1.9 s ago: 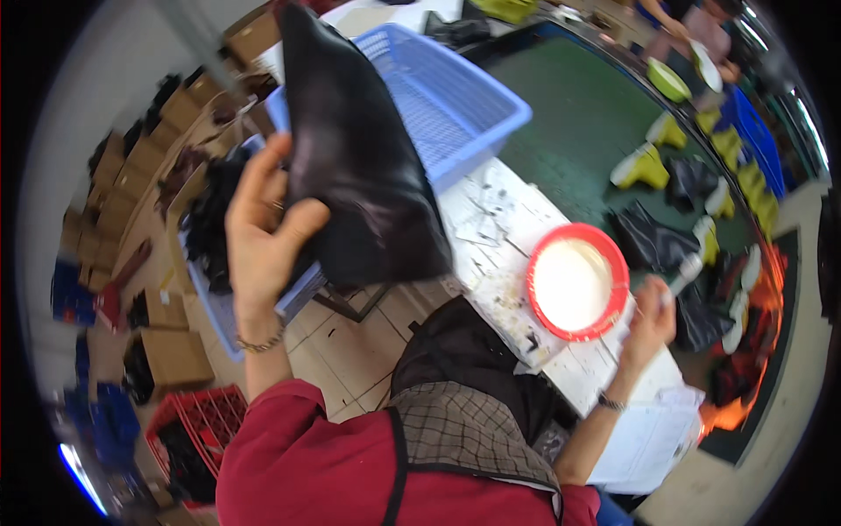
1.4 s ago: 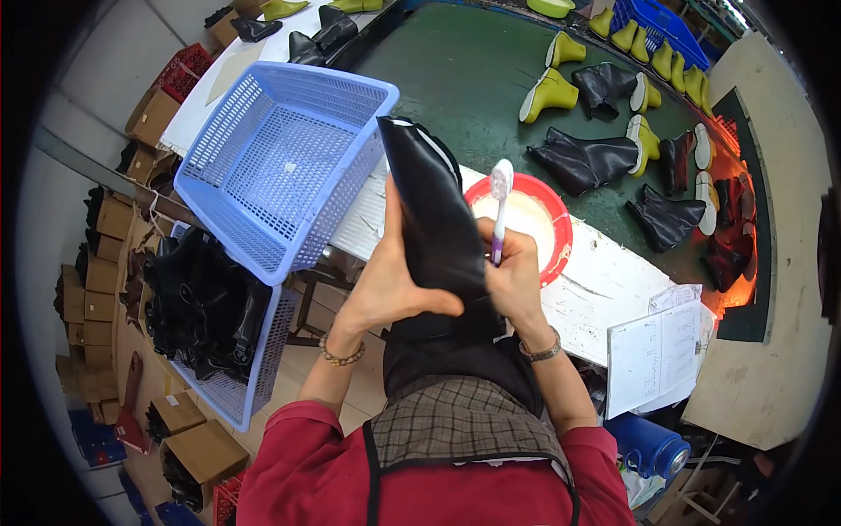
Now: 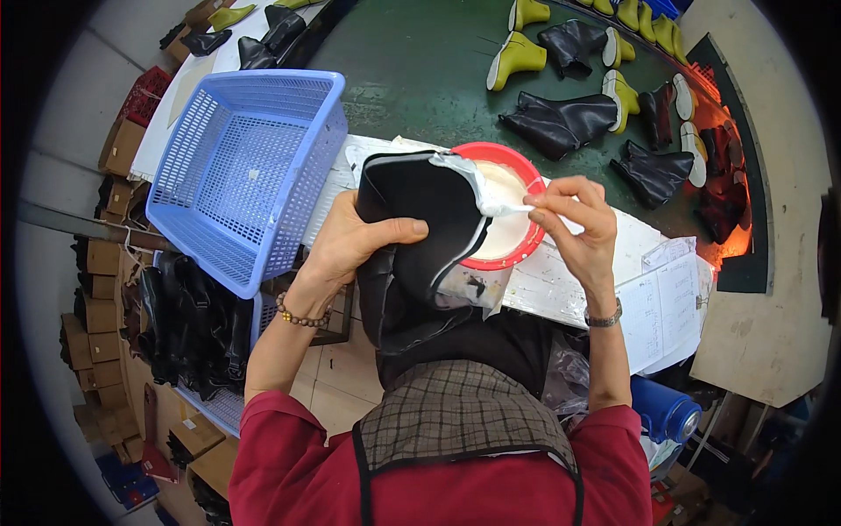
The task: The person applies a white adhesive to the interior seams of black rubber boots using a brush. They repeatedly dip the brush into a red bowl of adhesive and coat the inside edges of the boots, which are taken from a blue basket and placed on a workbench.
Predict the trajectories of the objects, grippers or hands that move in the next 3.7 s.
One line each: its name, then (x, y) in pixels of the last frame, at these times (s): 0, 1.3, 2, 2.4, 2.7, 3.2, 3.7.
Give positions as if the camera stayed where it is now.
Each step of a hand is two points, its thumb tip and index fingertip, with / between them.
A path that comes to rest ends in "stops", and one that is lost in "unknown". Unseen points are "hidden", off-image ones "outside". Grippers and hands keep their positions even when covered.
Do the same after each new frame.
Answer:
white and purple toothbrush: (523, 209) (529, 160) (528, 182) (519, 189) (495, 250) (518, 210) (521, 194)
black boot upper: (414, 237) (444, 179) (440, 194) (431, 166) (424, 143) (389, 206) (377, 214)
left hand: (422, 228)/(419, 207) (432, 240)/(393, 165) (405, 254)/(400, 188) (405, 232)/(381, 167) (406, 204)/(374, 141) (338, 240)/(340, 208) (329, 258)/(338, 225)
right hand: (533, 216)/(533, 198) (504, 172)/(504, 177) (542, 195)/(541, 182) (534, 202)/(536, 183) (507, 257)/(506, 239) (527, 214)/(531, 211) (532, 201)/(535, 186)

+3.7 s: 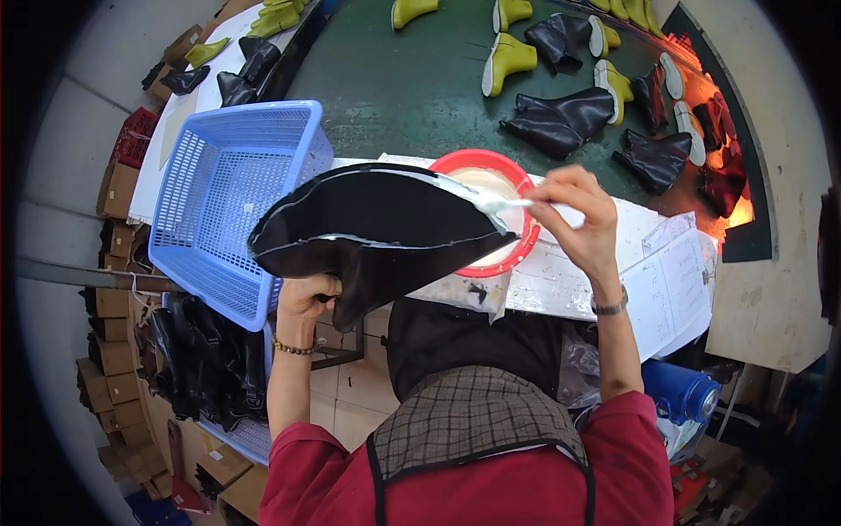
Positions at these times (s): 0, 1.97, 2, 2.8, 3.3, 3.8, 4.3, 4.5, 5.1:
white and purple toothbrush: (520, 203) (570, 168) (570, 168) (583, 166) (595, 174) (527, 215) (544, 228) (551, 234) (528, 218)
black boot upper: (378, 237) (398, 100) (403, 94) (461, 33) stops
black boot upper: hidden hidden hidden hidden (143, 350) (434, 338) (570, 352) (457, 289) (430, 277)
left hand: (336, 287)/(341, 253) (388, 132)/(392, 137) (390, 120)/(393, 126) (184, 263)/(172, 249) (159, 379)/(145, 378) (403, 351)/(416, 327) (547, 402)/(577, 328) (476, 285)/(480, 265) (450, 250)/(445, 240)
right hand: (532, 208)/(534, 193) (571, 182)/(562, 180) (568, 184)/(560, 182) (580, 178)/(574, 172) (592, 186)/(584, 176) (539, 218)/(544, 215) (562, 231)/(564, 225) (574, 239)/(574, 233) (543, 223)/(546, 209)

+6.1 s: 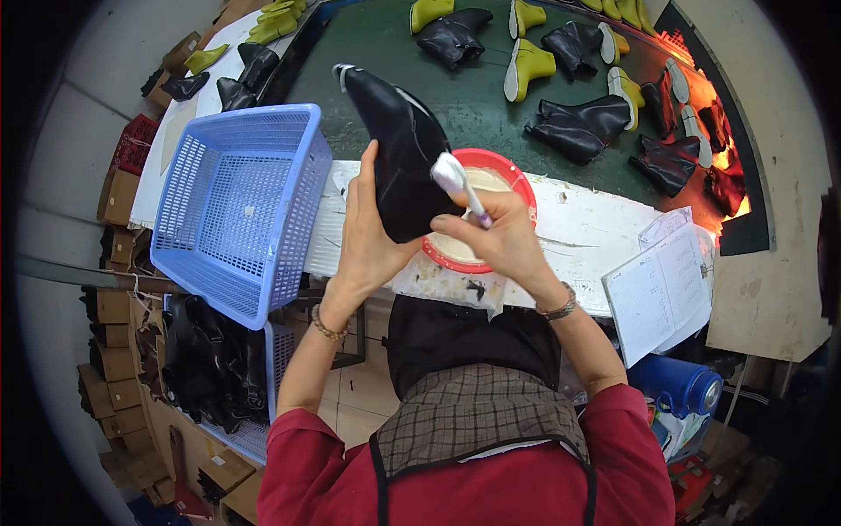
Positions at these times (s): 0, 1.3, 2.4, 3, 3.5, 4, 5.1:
white and purple toothbrush: (467, 192) hidden (546, 213) (561, 196) (531, 183) (504, 215) (471, 173)
black boot upper: (405, 155) (481, 294) (439, 197) (416, 190) (438, 235) (417, 160) (366, 237)
left hand: (425, 231)/(369, 143) (409, 370)/(437, 280) (420, 280)/(407, 184) (405, 274)/(381, 178) (406, 302)/(413, 214) (410, 233)/(381, 164) (289, 305)/(324, 250)
right hand: (442, 226)/(443, 216) (545, 202)/(528, 203) (550, 221)/(545, 206) (566, 213)/(568, 197) (540, 195)/(537, 185) (518, 223)/(516, 209) (492, 181)/(490, 164)

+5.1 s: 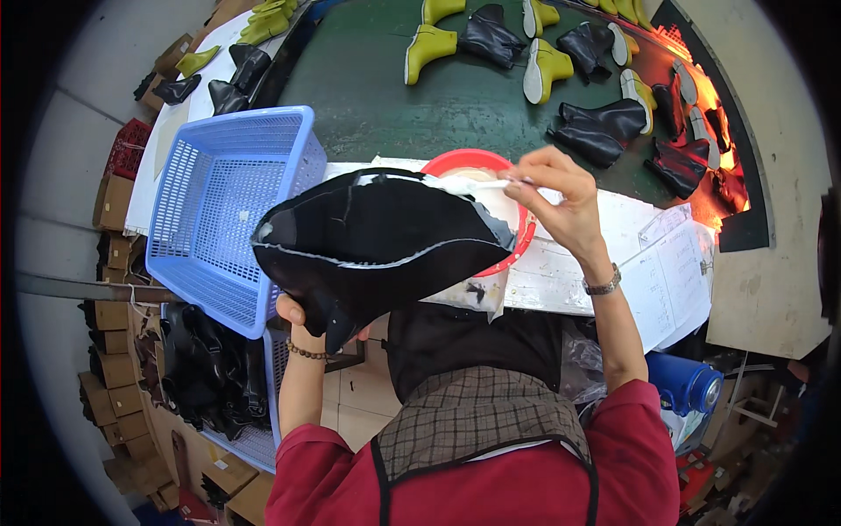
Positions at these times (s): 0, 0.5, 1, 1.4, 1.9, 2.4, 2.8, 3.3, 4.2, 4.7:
white and purple toothbrush: (489, 184) (498, 189) (475, 179) (471, 186) (549, 107) (547, 208) (558, 218) stops
black boot upper: (374, 250) (363, 246) (406, 261) (423, 265) (399, 190) (441, 83) (473, 98) (485, 105) stops
stained white rag: (342, 184) (342, 184) (342, 184) (342, 184) (342, 184) (342, 184) (342, 184) (342, 184) (421, 114) (467, 70)
left hand: (295, 323)/(330, 265) (285, 332)/(312, 268) (304, 339)/(352, 261) (341, 325)/(390, 274) (329, 226)/(386, 195) (433, 85)/(438, 86) (448, 133)/(469, 101) (400, 115)/(392, 91) (410, 98)/(411, 110) (475, 67)/(462, 68)
right hand: (509, 191)/(507, 173) (512, 195)/(509, 181) (499, 182)/(495, 172) (504, 184)/(496, 173) (557, 128)/(540, 126) (557, 209)/(548, 206) (585, 205)/(598, 189) (608, 230)/(613, 209) (471, 173)/(466, 152) (466, 152)/(469, 111)

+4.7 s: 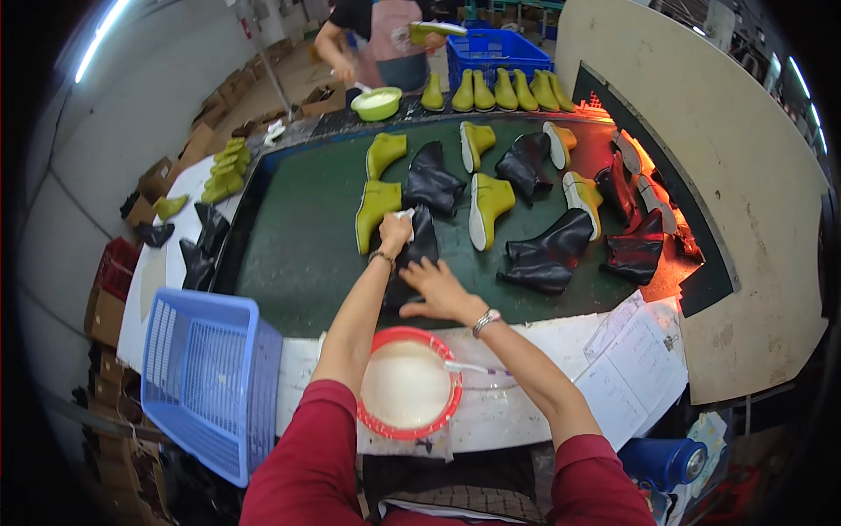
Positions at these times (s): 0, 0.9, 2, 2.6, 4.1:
white and purple toothbrush: (478, 368) (478, 368) (478, 368) (429, 363) (439, 388)
black boot upper: hidden hidden (202, 484) (414, 507) (383, 476)
stained white rag: (402, 220) (324, 299) (309, 375) stops
left hand: (409, 215)/(399, 217) (328, 294)/(317, 274) (189, 497)/(175, 476) (347, 491)/(367, 468) (379, 454)/(384, 448)
right hand: (406, 313)/(403, 272) (351, 331)/(332, 298) (522, 366)/(522, 333) (426, 425)/(414, 369) (456, 392)/(452, 382)

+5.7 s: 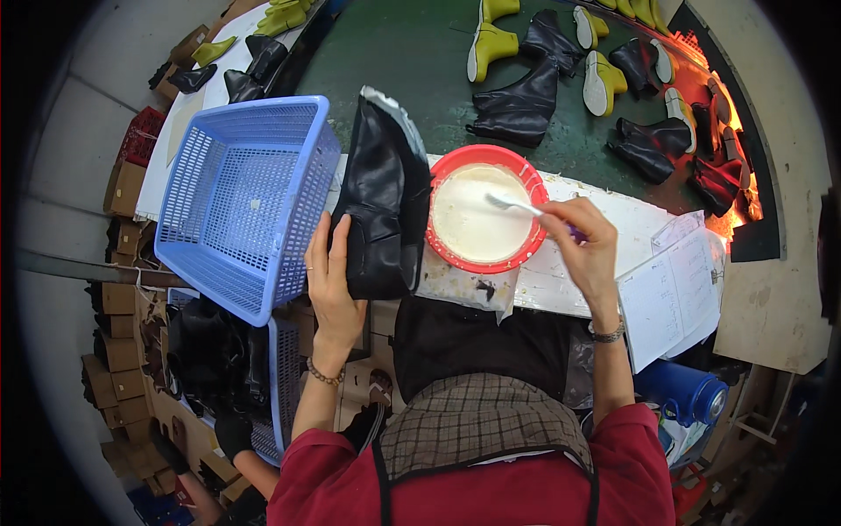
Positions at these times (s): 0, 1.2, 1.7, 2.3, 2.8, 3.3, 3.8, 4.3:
white and purple toothbrush: (534, 212) (520, 199) (499, 212) (502, 212) (512, 217) (504, 209) (438, 205) (579, 159)
black boot upper: (385, 204) (367, 160) (380, 251) (391, 265) (409, 257) (428, 264) (460, 282) (378, 117)
left hand: (364, 266)/(342, 217) (334, 227)/(320, 185) (323, 268)/(329, 242) (331, 272)/(343, 253) (345, 274)/(359, 246) (366, 284)/(376, 261) (394, 301)/(410, 287) (363, 173)/(368, 172)
right hand: (544, 222)/(542, 209) (530, 209)/(533, 203) (523, 211)/(524, 194) (524, 213)/(524, 196) (532, 214)/(534, 192) (528, 208)/(529, 191) (469, 195)/(466, 180) (579, 170)/(571, 172)

